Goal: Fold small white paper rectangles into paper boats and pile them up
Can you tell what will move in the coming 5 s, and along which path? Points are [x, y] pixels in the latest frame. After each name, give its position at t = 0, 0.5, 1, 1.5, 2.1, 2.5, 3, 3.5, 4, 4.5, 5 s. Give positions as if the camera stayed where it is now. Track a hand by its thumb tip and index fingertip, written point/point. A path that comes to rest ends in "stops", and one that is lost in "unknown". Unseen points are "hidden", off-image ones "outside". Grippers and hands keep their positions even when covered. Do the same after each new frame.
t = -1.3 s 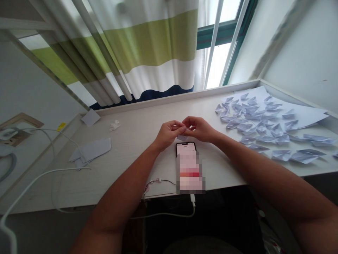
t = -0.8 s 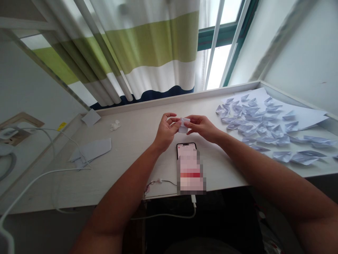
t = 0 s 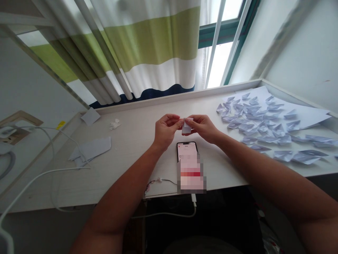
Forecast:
small folded white paper: [186, 127] [188, 128] [187, 127] [187, 127] [188, 127] [189, 127] [185, 123] [184, 122] [185, 118] stops
left hand: [188, 120]/[179, 120] [189, 121]/[181, 119] [189, 123]/[183, 115] [191, 124]/[182, 119] [190, 125]/[183, 118] [191, 125]/[185, 124] [183, 120]/[182, 122] [183, 119]/[181, 121] [185, 120]/[182, 117] [189, 123]/[185, 119] [191, 123]/[187, 122]
right hand: [184, 120]/[182, 124] [184, 121]/[183, 125] [185, 118]/[182, 121] [184, 119]/[184, 122] [184, 120]/[184, 122] [185, 120]/[185, 123] [183, 124]/[188, 129] [184, 120]/[186, 122] [182, 124]/[182, 124] [183, 121]/[185, 121] [183, 119]/[186, 120]

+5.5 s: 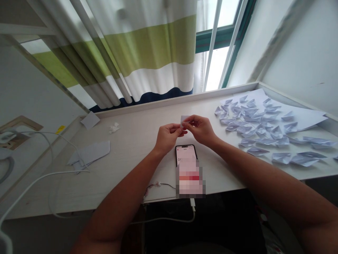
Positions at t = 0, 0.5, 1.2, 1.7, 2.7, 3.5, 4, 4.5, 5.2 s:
small folded white paper: [185, 122] [184, 121] [186, 121] [186, 120] [180, 123] [180, 132] [177, 132] [176, 129] [178, 124]
left hand: [189, 126]/[185, 127] [187, 125]/[186, 129] [179, 117]/[185, 129] [187, 126]/[186, 128] [181, 124]/[178, 117] [182, 127]/[178, 123] [180, 124]/[176, 127] [179, 122]/[175, 118] [183, 129]/[182, 122]
right hand: [180, 124]/[184, 124] [181, 123]/[183, 122] [182, 123]/[185, 122] [183, 121]/[190, 124] [180, 127]/[179, 126] [178, 129]/[184, 131] [178, 138]/[177, 133] [179, 131]/[179, 131] [181, 125]/[182, 126]

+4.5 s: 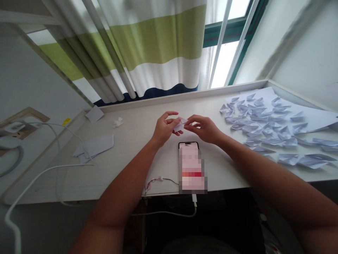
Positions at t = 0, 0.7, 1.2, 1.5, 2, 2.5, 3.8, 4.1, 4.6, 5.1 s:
small folded white paper: [180, 125] [182, 120] [183, 120] [185, 121] [185, 120] [184, 121] [184, 119] [185, 119] stops
left hand: [184, 118]/[179, 115] [187, 125]/[186, 118] [188, 126]/[188, 118] [189, 126]/[189, 120] [186, 119]/[185, 120] [187, 120]/[181, 116] [186, 119]/[182, 121] [187, 121]/[179, 115] [187, 121]/[183, 120] [188, 123]/[185, 124]
right hand: [183, 127]/[183, 128] [185, 121]/[186, 122] [188, 119]/[188, 121] [189, 117]/[189, 120] [185, 122]/[185, 123] [186, 122]/[189, 117] [187, 119]/[188, 122] [187, 121]/[189, 116] [186, 121]/[186, 122] [185, 122]/[186, 123]

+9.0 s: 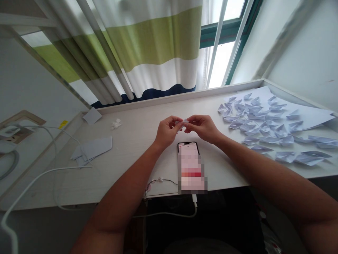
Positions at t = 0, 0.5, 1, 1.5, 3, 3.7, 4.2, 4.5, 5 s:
small folded white paper: [184, 123] [184, 124] [184, 121] [185, 122] [183, 116] stops
left hand: [187, 123]/[183, 122] [184, 123]/[183, 123] [186, 121]/[183, 122] [187, 122]/[184, 123] [180, 118]/[173, 118] [182, 120]/[179, 121] [181, 117]/[177, 118] [181, 118]/[179, 115] [184, 119]/[178, 113]
right hand: [182, 125]/[184, 125] [184, 120]/[185, 123] [182, 122]/[184, 124] [181, 123]/[184, 120] [187, 117]/[189, 122] [187, 117]/[189, 122] [186, 117]/[187, 122] [188, 115]/[190, 122] [188, 115]/[189, 119]

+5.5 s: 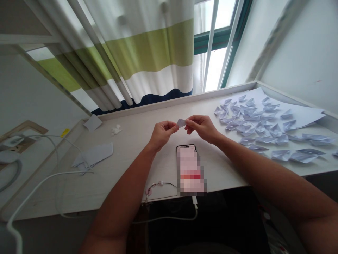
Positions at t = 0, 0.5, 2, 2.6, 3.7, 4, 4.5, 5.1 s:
small folded white paper: [181, 123] [182, 125] [183, 128] [178, 126] [183, 131] [184, 129] [181, 126] [181, 126]
left hand: [183, 127]/[178, 127] [182, 128]/[179, 129] [186, 127]/[185, 122] [178, 126]/[182, 121] [190, 130]/[184, 125] [191, 130]/[187, 132] [183, 122]/[185, 129] [181, 121]/[185, 128]
right hand: [184, 121]/[184, 126] [184, 121]/[182, 129] [181, 127]/[181, 127] [182, 128]/[178, 126] [181, 125]/[182, 128] [183, 122]/[187, 129] [180, 131]/[178, 122] [181, 129]/[178, 126]

